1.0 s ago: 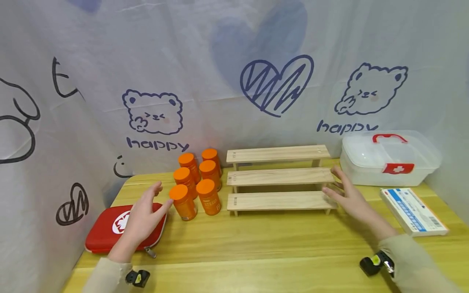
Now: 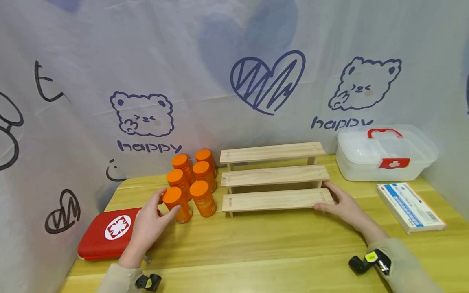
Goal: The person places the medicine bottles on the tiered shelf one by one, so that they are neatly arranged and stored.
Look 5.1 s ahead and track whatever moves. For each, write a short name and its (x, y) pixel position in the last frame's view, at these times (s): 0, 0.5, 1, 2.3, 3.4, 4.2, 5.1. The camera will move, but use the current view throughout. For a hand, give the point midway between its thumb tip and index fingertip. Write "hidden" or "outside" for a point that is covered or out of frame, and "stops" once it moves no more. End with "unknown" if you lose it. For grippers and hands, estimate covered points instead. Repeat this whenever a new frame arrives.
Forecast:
orange medicine bottle: (177, 204) (180, 207) (174, 202) (210, 156) (223, 140) stops
left hand: (175, 193) (179, 195) (174, 192) (208, 143) (219, 129) (202, 173) (203, 187)

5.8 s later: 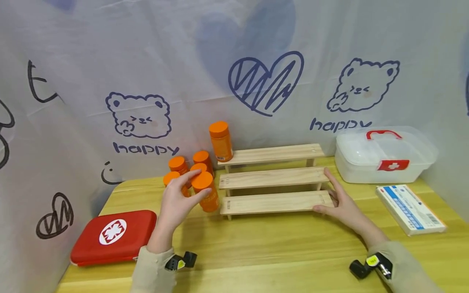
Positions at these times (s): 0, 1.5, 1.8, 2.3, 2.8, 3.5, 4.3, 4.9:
orange medicine bottle: (206, 192) (268, 140) stops
orange medicine bottle: (171, 179) (171, 179) (171, 179) (171, 179) (171, 179) (178, 189) (178, 189) (180, 181)
left hand: (207, 178) (268, 125) (266, 124) (255, 155) (206, 177) (173, 177) (175, 179) (180, 170)

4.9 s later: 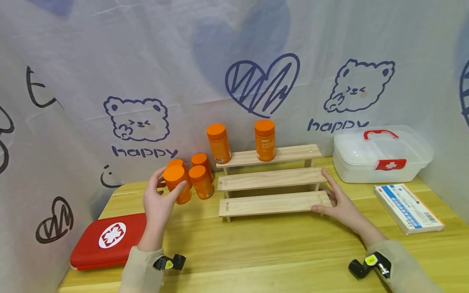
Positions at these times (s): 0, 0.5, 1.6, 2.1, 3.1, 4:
orange medicine bottle: (177, 184) (211, 183) (301, 145) (315, 135) (309, 135) (309, 135)
left hand: (178, 172) (210, 169) (297, 132) (311, 123) (305, 140) (184, 155)

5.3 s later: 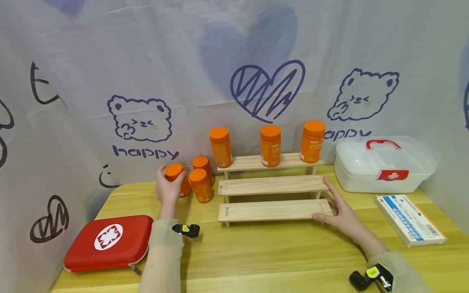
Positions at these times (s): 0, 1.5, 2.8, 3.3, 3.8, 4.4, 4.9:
orange medicine bottle: (178, 180) (223, 171) stops
orange medicine bottle: (201, 186) (201, 186) (201, 186) (201, 185) (201, 185) (201, 187) (194, 171)
left hand: (176, 167) (224, 156) (200, 161) (200, 173) (201, 174) (202, 175) (194, 158)

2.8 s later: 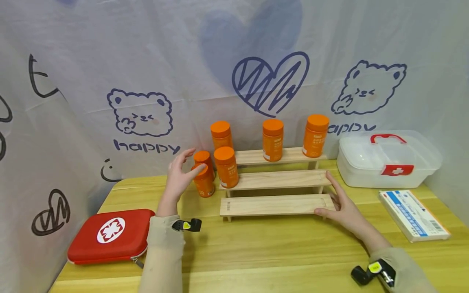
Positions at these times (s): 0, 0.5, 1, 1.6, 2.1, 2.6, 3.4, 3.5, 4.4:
orange medicine bottle: (204, 181) (203, 180) (203, 180) (203, 183) (195, 166) (200, 161) (274, 171) (274, 168) (274, 166)
left hand: (201, 156) (202, 168) (202, 169) (204, 171) (195, 153) (201, 147) (275, 157) (275, 155) (271, 156)

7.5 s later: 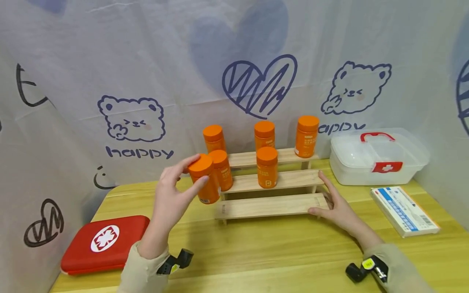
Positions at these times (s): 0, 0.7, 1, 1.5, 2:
orange medicine bottle: (204, 179) (290, 196) (311, 176) (314, 164) (309, 160)
left hand: (204, 166) (288, 182) (309, 164) (311, 154) (306, 151)

